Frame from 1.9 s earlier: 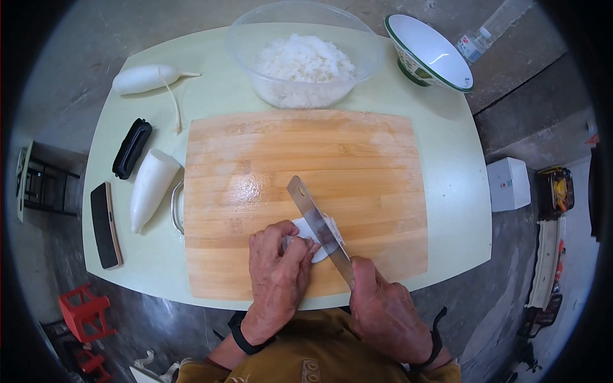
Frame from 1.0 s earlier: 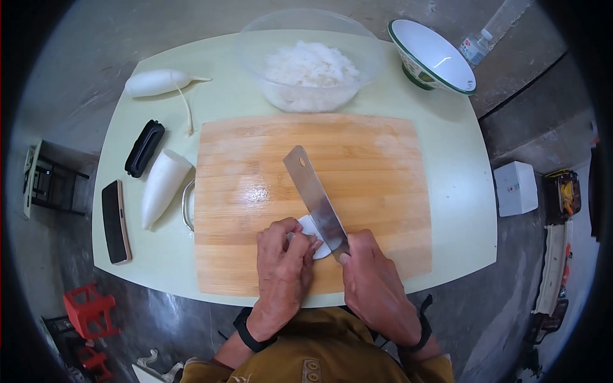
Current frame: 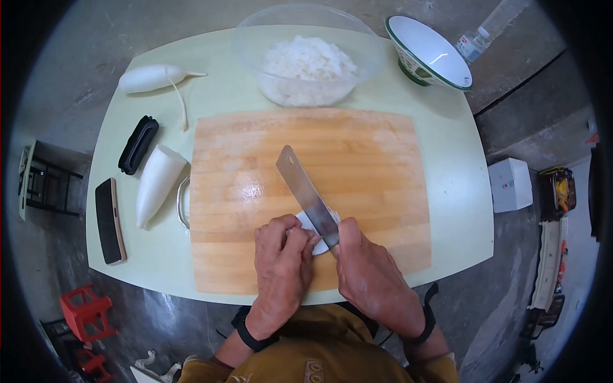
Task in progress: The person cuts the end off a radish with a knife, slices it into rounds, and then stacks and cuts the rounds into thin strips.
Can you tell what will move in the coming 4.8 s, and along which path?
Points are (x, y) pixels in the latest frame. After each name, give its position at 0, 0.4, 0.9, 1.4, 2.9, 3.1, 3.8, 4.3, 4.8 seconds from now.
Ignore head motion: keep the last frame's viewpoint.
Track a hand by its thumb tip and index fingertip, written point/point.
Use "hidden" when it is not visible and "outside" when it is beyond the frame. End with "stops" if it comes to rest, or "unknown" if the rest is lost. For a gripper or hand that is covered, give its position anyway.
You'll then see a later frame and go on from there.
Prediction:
steel cleaver with black handle: (311, 200) (319, 211) (321, 223) (311, 198) (315, 213) (317, 219) (306, 199) (312, 215) (300, 202)
left hand: (314, 240)/(307, 237) (307, 238)/(304, 237) (311, 239)/(306, 239) (307, 239)/(305, 238) (307, 241)/(305, 238) (307, 242)/(305, 239) (304, 243)/(303, 238) stops
right hand: (340, 259)/(345, 243) (351, 272)/(357, 256) (351, 290)/(355, 267) (340, 256)/(344, 240) (346, 265)/(354, 256) (348, 272)/(356, 261) (331, 254)/(337, 243) (341, 271)/(350, 260) (324, 268)/(328, 245)

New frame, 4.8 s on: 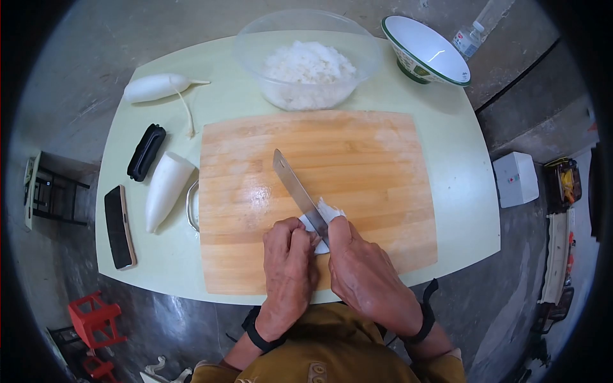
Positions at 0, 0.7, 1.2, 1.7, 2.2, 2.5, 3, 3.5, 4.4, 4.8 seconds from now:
steel cleaver with black handle: (306, 201) (316, 213) (306, 207) (317, 207) (323, 231) (304, 202) (312, 214) (308, 215) (316, 222) (300, 205)
right hand: (332, 265)/(335, 242) (346, 266)/(355, 256) (337, 271)/(340, 249) (348, 261)/(357, 252) (357, 292)/(360, 274) (333, 257)/(336, 238) (345, 274)/(349, 257) (339, 285)/(342, 258) (346, 290)/(351, 266) (328, 271)/(332, 249)

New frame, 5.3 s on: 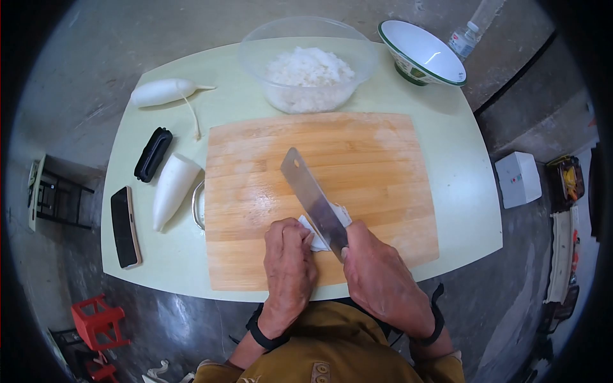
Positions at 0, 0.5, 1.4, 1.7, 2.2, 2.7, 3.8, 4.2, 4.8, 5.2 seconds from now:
steel cleaver with black handle: (316, 204) (316, 220) (314, 214) (320, 225) (312, 200) (311, 210) (314, 211) (318, 215) (326, 217) (333, 217)
right hand: (346, 260)/(352, 244) (347, 286)/(352, 265) (341, 275)/(347, 254) (349, 288)/(355, 268) (338, 260)/(344, 242) (339, 275)/(344, 254) (343, 268)/(351, 254) (346, 272)/(353, 258) (355, 280)/(356, 237) (361, 297)/(368, 247)

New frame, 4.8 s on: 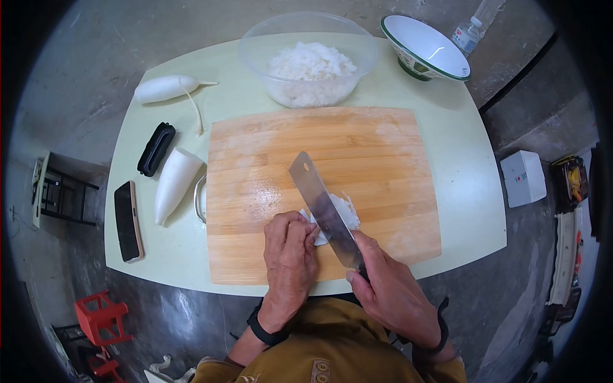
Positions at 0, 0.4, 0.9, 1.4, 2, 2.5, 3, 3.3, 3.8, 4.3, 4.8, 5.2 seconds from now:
steel cleaver with black handle: (326, 211) (333, 211) (337, 217) (330, 219) (314, 191) (315, 196) (312, 192) (310, 187) (311, 191) (309, 203) (291, 189) (306, 189)
right hand: (355, 275)/(356, 231) (361, 293)/(369, 241) (373, 298)/(379, 247) (373, 300)/(372, 251) (355, 268)/(350, 215) (360, 277)/(356, 226) (356, 269)/(350, 219) (354, 261)/(350, 210) (357, 275)/(351, 225) (356, 284)/(348, 234) (340, 273)/(325, 222) (350, 270)/(344, 220)

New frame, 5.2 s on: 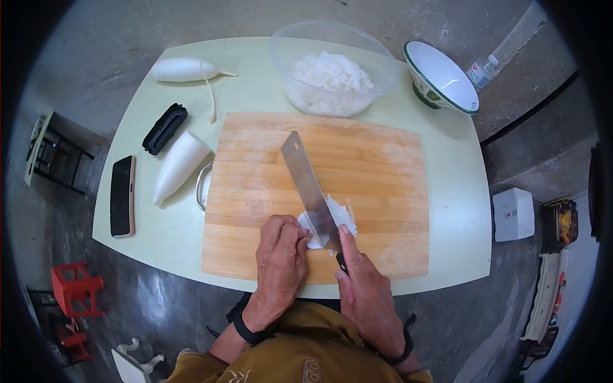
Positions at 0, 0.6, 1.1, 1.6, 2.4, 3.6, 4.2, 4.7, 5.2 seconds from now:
steel cleaver with black handle: (312, 192) (312, 210) (310, 189) (315, 217) (302, 183) (312, 211) (298, 179) (305, 198) (303, 198)
right hand: (342, 276)/(344, 227) (346, 293)/(343, 244) (340, 272)/(345, 222) (347, 299)/(349, 252) (339, 257)/(338, 207) (345, 296)/(346, 248) (328, 259)/(328, 211) (339, 281)/(341, 232) (335, 280)/(335, 227)

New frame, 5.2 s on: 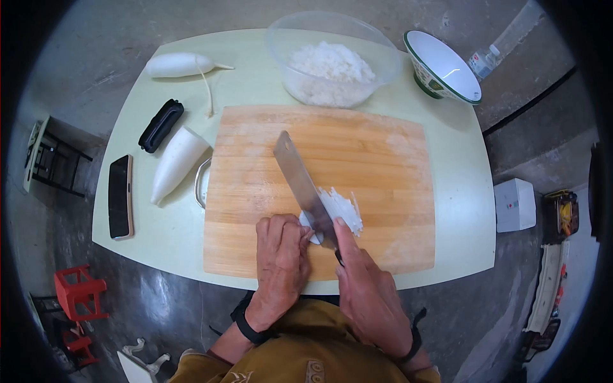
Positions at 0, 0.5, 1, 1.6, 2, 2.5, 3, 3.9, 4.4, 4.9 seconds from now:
steel cleaver with black handle: (306, 191) (303, 177) (303, 178) (314, 199) (314, 208) (294, 174) (303, 188) (300, 168) (304, 191) (292, 178)
right hand: (342, 276)/(341, 221) (337, 259)/(339, 208) (340, 259)/(341, 208) (347, 287)/(350, 235) (349, 296)/(351, 245) (330, 260)/(326, 211) (339, 272)/(340, 218) (334, 250)/(339, 196) (336, 274)/(343, 221) (330, 264)/(326, 212)

